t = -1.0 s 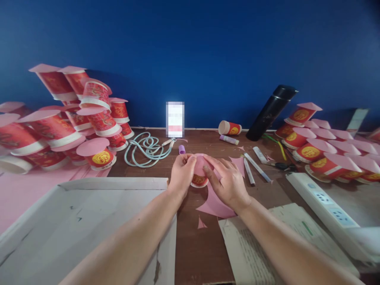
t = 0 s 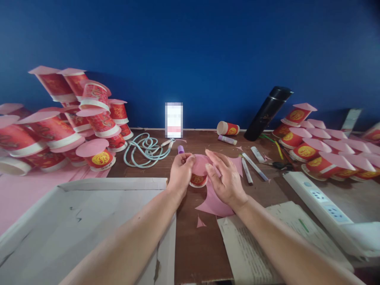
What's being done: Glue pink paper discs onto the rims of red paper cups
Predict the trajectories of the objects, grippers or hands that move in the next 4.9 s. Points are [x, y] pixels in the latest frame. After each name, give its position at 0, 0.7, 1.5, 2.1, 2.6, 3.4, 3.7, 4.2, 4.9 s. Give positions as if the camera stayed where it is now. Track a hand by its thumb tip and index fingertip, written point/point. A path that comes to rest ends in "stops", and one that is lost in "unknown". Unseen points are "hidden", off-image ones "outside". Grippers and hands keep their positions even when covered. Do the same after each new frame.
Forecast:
left hand: [195, 155]/[192, 155] [195, 157]/[193, 155] [196, 150]/[193, 149] [201, 167]/[198, 152] [203, 170]/[197, 152] [184, 155]/[186, 140] [185, 174]/[197, 152] [188, 176]/[200, 157] [188, 177]/[200, 156]
right hand: [208, 167]/[206, 152] [198, 167]/[197, 154] [214, 162]/[214, 147] [207, 169]/[208, 150] [206, 171]/[207, 151] [202, 177]/[212, 148] [197, 185]/[214, 148] [196, 181]/[209, 150] [196, 181]/[207, 153]

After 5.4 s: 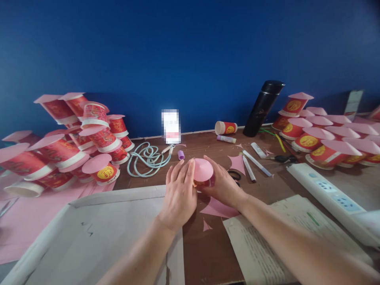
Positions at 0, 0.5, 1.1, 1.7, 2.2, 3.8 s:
left hand: [188, 183]/[195, 159] [180, 182]/[190, 156] [179, 181]/[194, 163] [182, 179]/[195, 163] [174, 180]/[178, 153] [205, 185]/[195, 168]
right hand: [198, 186]/[204, 156] [199, 185]/[202, 165] [197, 189]/[197, 174] [198, 190]/[197, 175] [199, 185]/[198, 168] [201, 185]/[202, 160]

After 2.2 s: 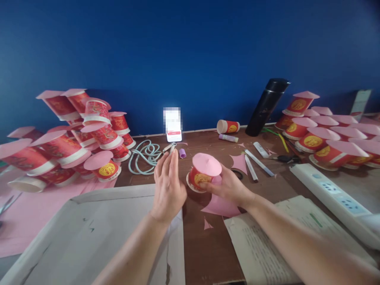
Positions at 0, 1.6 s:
left hand: [176, 178]/[180, 151] [207, 184]/[197, 166]
right hand: [201, 183]/[200, 166] [202, 183]/[204, 158]

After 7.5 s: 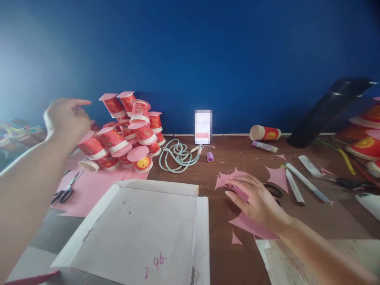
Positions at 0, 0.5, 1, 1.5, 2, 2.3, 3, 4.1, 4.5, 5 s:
red paper cup with gold emblem: hidden hidden hidden hidden hidden hidden hidden [264, 134] [273, 136] [275, 137]
red paper cup with gold emblem: [265, 134] [265, 134] [265, 134] [265, 134] [265, 134] [265, 134] [265, 134] [274, 133] [282, 132] [282, 132]
left hand: [87, 107]/[94, 103] [217, 156]/[221, 147] [221, 168]/[231, 161] [220, 167]/[229, 162] [223, 171]/[231, 169] [225, 172]/[232, 168] [225, 172]/[232, 170] [226, 168]/[234, 168] stops
right hand: [229, 192]/[225, 185] [259, 176]/[253, 163] [250, 177]/[246, 168] [257, 173]/[253, 165] [261, 175]/[256, 166] [242, 190]/[247, 166] [244, 179]/[248, 160] [270, 133]/[272, 134] [282, 133]/[283, 135] [288, 136]/[289, 137]

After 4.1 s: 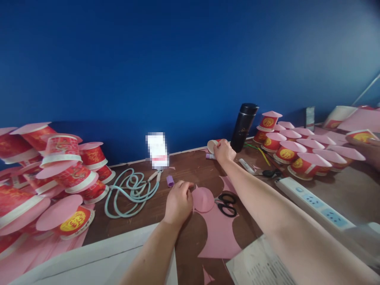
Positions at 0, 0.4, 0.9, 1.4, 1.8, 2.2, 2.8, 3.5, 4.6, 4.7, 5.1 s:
red paper cup with gold emblem: [213, 146] [218, 147] [220, 148] [205, 158] [194, 175] [181, 172] [183, 171] [188, 181] [190, 177] [192, 176] [199, 182]
red paper cup with gold emblem: [218, 145] [223, 144] [223, 144] [222, 153] stops
purple and white glue stick: [211, 156] [211, 156] [211, 156] [211, 156] [211, 156] [211, 156] [217, 169] [222, 180] [225, 181] [227, 182] [229, 186]
left hand: [186, 191]/[194, 187] [188, 191]/[196, 189] [187, 191]/[196, 188] [189, 185]/[186, 174] [186, 187]/[176, 171] [174, 182]/[168, 171] [177, 185]/[174, 176] [181, 189]/[175, 187] [178, 187]/[177, 185] [178, 186]/[178, 184] [184, 189]/[184, 187]
right hand: [216, 146]/[218, 146] [223, 144]/[225, 146] [227, 146]/[229, 147] [216, 159]/[219, 168] [204, 178]/[209, 186] [211, 165]/[216, 154] [216, 172]/[217, 165] [220, 180]/[221, 174] [225, 173]/[221, 173] [224, 176]/[220, 173] [226, 178]/[218, 173]

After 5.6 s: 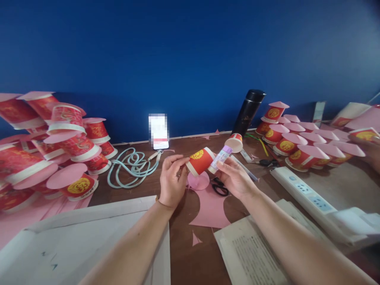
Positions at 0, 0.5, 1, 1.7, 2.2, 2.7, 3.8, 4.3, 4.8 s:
red paper cup with gold emblem: [201, 162] [197, 165] [199, 161] [192, 159] [188, 155] [185, 150] [188, 151] [185, 151] [183, 149]
purple and white glue stick: [220, 159] [218, 162] [218, 161] [219, 162] [217, 158] [216, 158] [206, 158] stops
white marker pen: [238, 171] [238, 171] [238, 171] [238, 171] [238, 171] [238, 171] [238, 171] [236, 172] [229, 165]
left hand: [184, 166]/[187, 159] [185, 167]/[178, 164] [193, 164]/[199, 167] [190, 165]/[190, 166] [186, 162]/[188, 163] [183, 158]/[184, 158] [187, 160]/[189, 160] [182, 158]/[182, 159] [180, 157]/[181, 158]
right hand: [218, 162]/[212, 153] [213, 165]/[210, 159] [214, 162]/[211, 159] [221, 156]/[216, 157] [221, 165]/[214, 151] [216, 169]/[215, 150] [208, 172]/[202, 163] [232, 167]/[235, 164] [229, 162]/[226, 150]

